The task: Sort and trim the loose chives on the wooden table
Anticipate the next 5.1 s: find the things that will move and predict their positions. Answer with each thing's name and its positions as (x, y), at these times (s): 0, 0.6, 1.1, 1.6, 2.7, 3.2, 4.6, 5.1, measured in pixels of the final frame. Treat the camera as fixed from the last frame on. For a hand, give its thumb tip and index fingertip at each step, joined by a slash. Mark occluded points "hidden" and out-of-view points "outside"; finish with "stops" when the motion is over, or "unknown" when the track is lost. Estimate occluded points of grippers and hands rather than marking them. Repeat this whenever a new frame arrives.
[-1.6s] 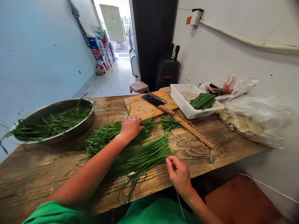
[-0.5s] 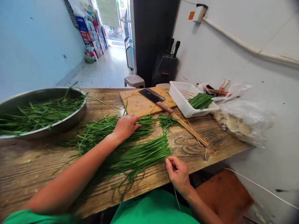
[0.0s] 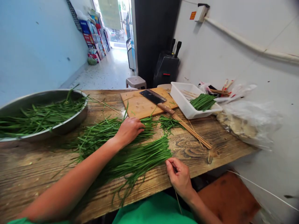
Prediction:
left hand: (144, 130)/(144, 129) (148, 128)/(147, 128) (153, 129)/(154, 130) (157, 131)/(157, 132) (158, 135)/(157, 136) (148, 138)/(149, 137) (161, 134)/(159, 135) (160, 134)/(159, 134)
right hand: (168, 163)/(166, 167) (167, 162)/(165, 166) (166, 158)/(164, 161) (167, 156)/(163, 158) (167, 156)/(164, 158) (169, 166)/(167, 168) (169, 160)/(166, 163) (169, 160)/(166, 163)

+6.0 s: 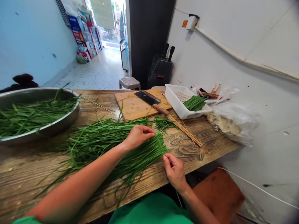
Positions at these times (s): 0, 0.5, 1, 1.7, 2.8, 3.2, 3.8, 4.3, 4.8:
left hand: (155, 135)/(155, 135) (143, 136)/(143, 136) (151, 133)/(153, 131) (153, 131)/(152, 132) (154, 133)/(155, 133) (153, 134)/(155, 133) (154, 133)/(155, 133) (150, 137)/(156, 136) (146, 139)/(145, 139)
right hand: (165, 158)/(162, 161) (165, 160)/(162, 162) (165, 160)/(162, 162) (165, 158)/(162, 162) (165, 158)/(161, 160) (165, 158)/(161, 160) (164, 158)/(161, 161) (165, 159)/(162, 162) (165, 164)/(164, 167)

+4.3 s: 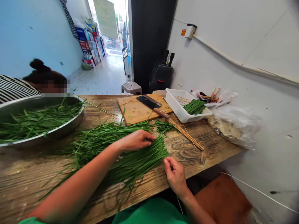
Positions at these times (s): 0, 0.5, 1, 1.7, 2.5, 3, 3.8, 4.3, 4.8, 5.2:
left hand: (152, 140)/(157, 139) (147, 142)/(147, 143) (148, 134)/(150, 134) (147, 135)/(144, 137) (150, 127)/(150, 135) (154, 135)/(155, 133) (157, 137)/(158, 136) (157, 137)/(157, 137) (156, 139)/(157, 139) (147, 133)/(149, 133)

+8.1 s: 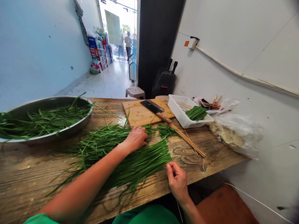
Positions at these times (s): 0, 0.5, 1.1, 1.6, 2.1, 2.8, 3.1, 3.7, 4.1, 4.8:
left hand: (147, 142)/(146, 141) (151, 141)/(151, 141) (154, 137)/(155, 139) (157, 139)/(160, 139) (158, 140)/(160, 139) (151, 132)/(154, 131) (146, 139)/(146, 138) (149, 138)/(147, 139) (158, 137)/(158, 141) (159, 139)/(161, 139)

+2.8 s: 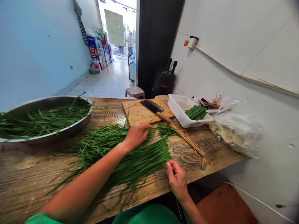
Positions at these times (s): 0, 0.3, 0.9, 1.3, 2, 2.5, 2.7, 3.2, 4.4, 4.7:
left hand: (150, 131)/(154, 131) (146, 138)/(146, 137) (149, 137)/(147, 139) (157, 136)/(157, 140) (159, 138)/(160, 138) (158, 139)/(160, 139) (159, 140)/(161, 140) (161, 139)/(160, 143) (151, 132)/(150, 132) (144, 142)/(145, 140)

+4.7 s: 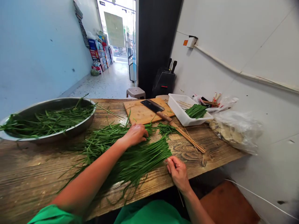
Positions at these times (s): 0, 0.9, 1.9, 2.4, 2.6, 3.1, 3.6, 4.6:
left hand: (146, 140)/(146, 138) (159, 135)/(159, 136) (154, 133)/(156, 132) (146, 141)/(145, 140) (146, 140)/(147, 140) (157, 133)/(157, 134) (160, 135)/(160, 136) (148, 133)/(149, 133)

